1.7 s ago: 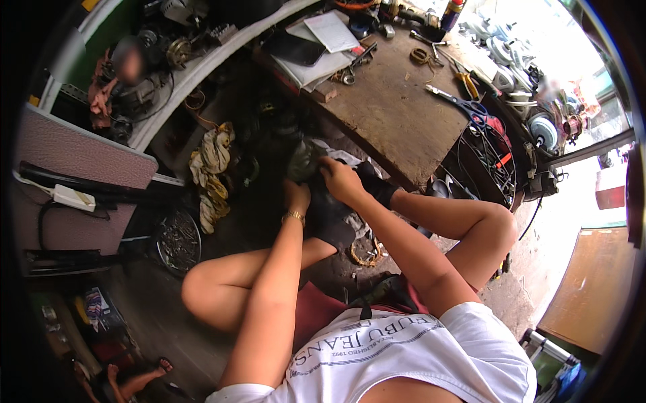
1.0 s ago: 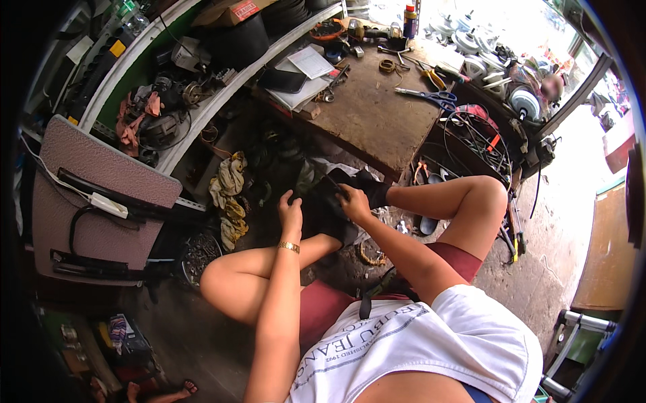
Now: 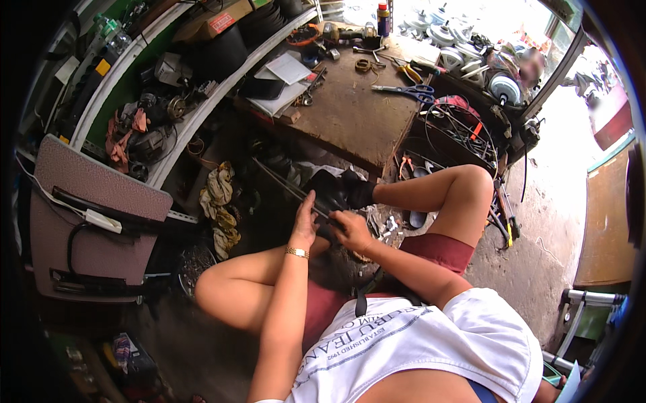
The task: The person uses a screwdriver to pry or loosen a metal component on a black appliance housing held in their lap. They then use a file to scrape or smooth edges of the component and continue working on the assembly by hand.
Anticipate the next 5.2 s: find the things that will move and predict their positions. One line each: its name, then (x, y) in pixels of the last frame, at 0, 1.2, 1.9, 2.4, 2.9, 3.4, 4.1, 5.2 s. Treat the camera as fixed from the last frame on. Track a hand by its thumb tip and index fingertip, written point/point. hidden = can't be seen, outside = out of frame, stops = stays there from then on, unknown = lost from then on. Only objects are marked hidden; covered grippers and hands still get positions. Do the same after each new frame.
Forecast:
hacksaw with black handle: (300, 194) (360, 109) stops
black rounded compressor housing: (325, 193) (325, 193) (325, 193) (325, 193) (327, 204) (321, 212) (301, 245) (295, 256)
left hand: (311, 190)/(315, 192) (192, 228)/(198, 208) (196, 220)/(200, 198) (281, 167)/(275, 161) (327, 175)/(315, 167) (333, 186)/(320, 181) (285, 233)/(280, 229) (274, 247)/(276, 243)
right hand: (335, 227)/(334, 217) (364, 149)/(365, 127) (362, 150)/(364, 128) (360, 146)/(366, 125) (367, 140)/(370, 124) stops

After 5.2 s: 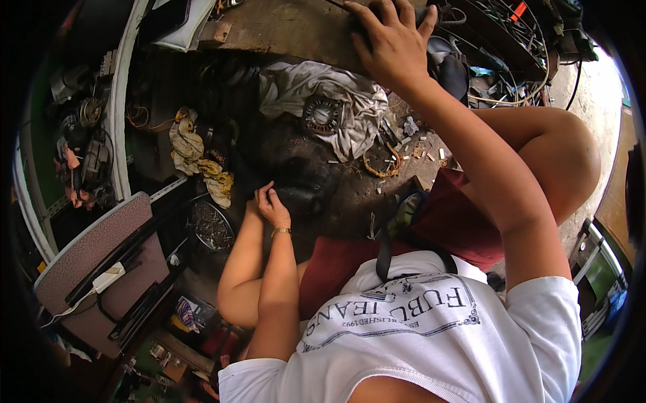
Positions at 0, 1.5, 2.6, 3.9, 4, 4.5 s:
black rounded compressor housing: (299, 189) (303, 169) (311, 162) (323, 128) stops
left hand: (272, 190)/(272, 182) (278, 149)/(270, 152) (287, 182)/(274, 180) (317, 124)/(301, 110) (318, 124)/(302, 110) (311, 121)/(295, 107)
right hand: (358, 31)/(353, 3) (348, 68)/(347, 19) (345, 201)/(346, 154) (355, 155)/(351, 124) (356, 154)/(351, 124) (363, 147)/(355, 123)

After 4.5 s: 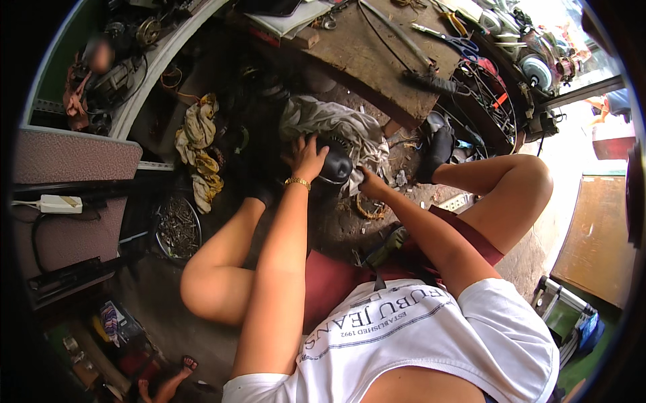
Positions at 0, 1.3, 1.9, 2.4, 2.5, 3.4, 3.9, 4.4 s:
hacksaw with black handle: (402, 50) (402, 50) (405, 43) (394, 143) (349, 174) (306, 169) (322, 166) (303, 170)
left hand: (328, 149)/(316, 134) (301, 173)/(294, 195) (309, 173)/(290, 186) (324, 180)/(289, 174) (329, 188)/(294, 170) (323, 183)/(295, 166) (334, 196)/(292, 168) (326, 195)/(292, 169)
right hand: (360, 187)/(357, 166) (427, 129)/(427, 108) (420, 85)/(417, 65) (405, 164)/(406, 155) (376, 187)/(377, 180) (322, 199)/(313, 180) (350, 190)/(339, 172) (332, 202)/(318, 185)

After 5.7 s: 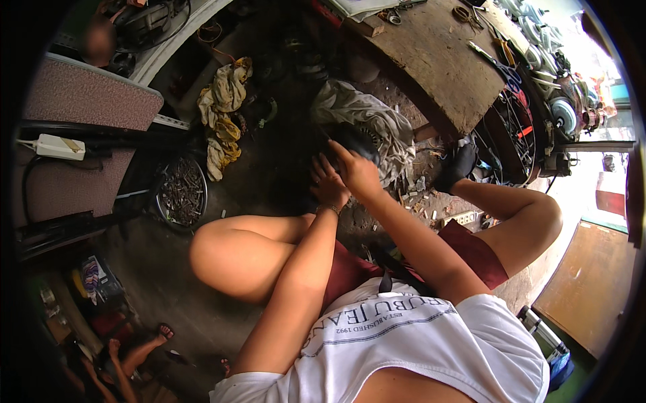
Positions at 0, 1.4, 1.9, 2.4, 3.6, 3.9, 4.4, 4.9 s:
hacksaw with black handle: (332, 144) (332, 165) (329, 163) (331, 157) (335, 160) (337, 164) (338, 163) (343, 163)
left hand: (346, 181)/(323, 157) (341, 182)/(317, 156) (344, 181)/(318, 158) (344, 184)/(317, 159) (344, 188)/(314, 156) (352, 192)/(315, 157) (346, 187)/(315, 154) (298, 153)/(294, 155)
right hand: (339, 167)/(333, 145) (346, 201)/(337, 176) (334, 199)/(329, 172) (344, 192)/(336, 168) (357, 197)/(348, 176) (358, 207)/(346, 188) (357, 204)/(347, 183) (365, 207)/(360, 181)

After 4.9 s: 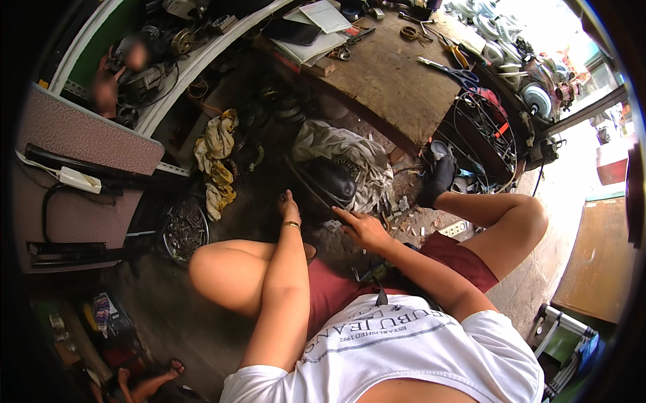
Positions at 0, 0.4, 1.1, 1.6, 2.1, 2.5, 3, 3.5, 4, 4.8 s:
hacksaw with black handle: (318, 191) (317, 193) (316, 194) (310, 198) (323, 183) (367, 174) (342, 184) (359, 161) (334, 143) (333, 143)
black rounded compressor housing: (325, 186) (324, 186) (325, 185) (328, 188) (329, 188) (348, 180) (336, 191) (346, 185) (345, 178) (350, 176)
left hand: (286, 189)/(283, 192) (287, 199)/(282, 194) (300, 189)/(288, 199) (298, 200)/(289, 208) (295, 188)/(305, 193) (325, 164)/(312, 167) (303, 200)/(301, 203) (312, 177)/(307, 177) (314, 166)/(307, 167) (325, 163)/(312, 170)
right hand: (344, 229)/(335, 205) (341, 229)/(335, 210) (338, 227)/(325, 210) (330, 233)/(317, 217) (347, 221)/(337, 198) (379, 216)/(376, 196) (366, 203)/(354, 186) (381, 180)/(371, 163) (350, 162)/(344, 148) (354, 152)/(348, 139)

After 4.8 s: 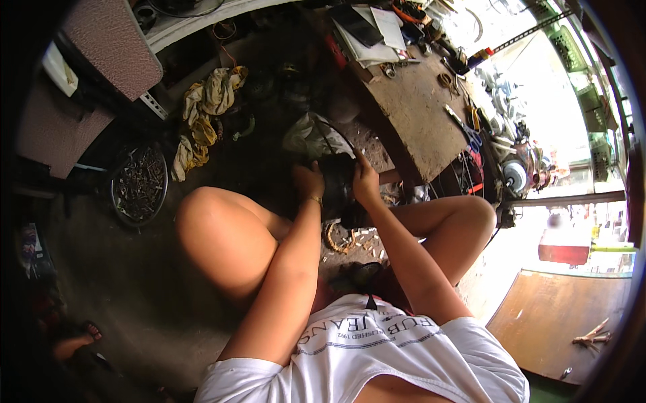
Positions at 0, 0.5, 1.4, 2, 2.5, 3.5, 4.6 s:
hacksaw with black handle: (341, 146) (337, 150) (353, 166) (343, 151) (351, 170) (344, 178) (355, 201)
black rounded compressor housing: (335, 181) (332, 183) (329, 184) (326, 187) (326, 191) stops
left hand: (316, 161)/(299, 163) (321, 166)/(293, 159) (308, 164)/(290, 167) (299, 171)/(293, 170) (297, 178)/(292, 177) (295, 179)/(289, 177) (293, 180)/(285, 172)
right hand: (358, 163)/(357, 148) (351, 171)/(349, 156) (369, 196)/(371, 173) (358, 180)/(359, 160) (365, 202)/(365, 182) (351, 216)/(351, 190) (366, 232)/(364, 210)

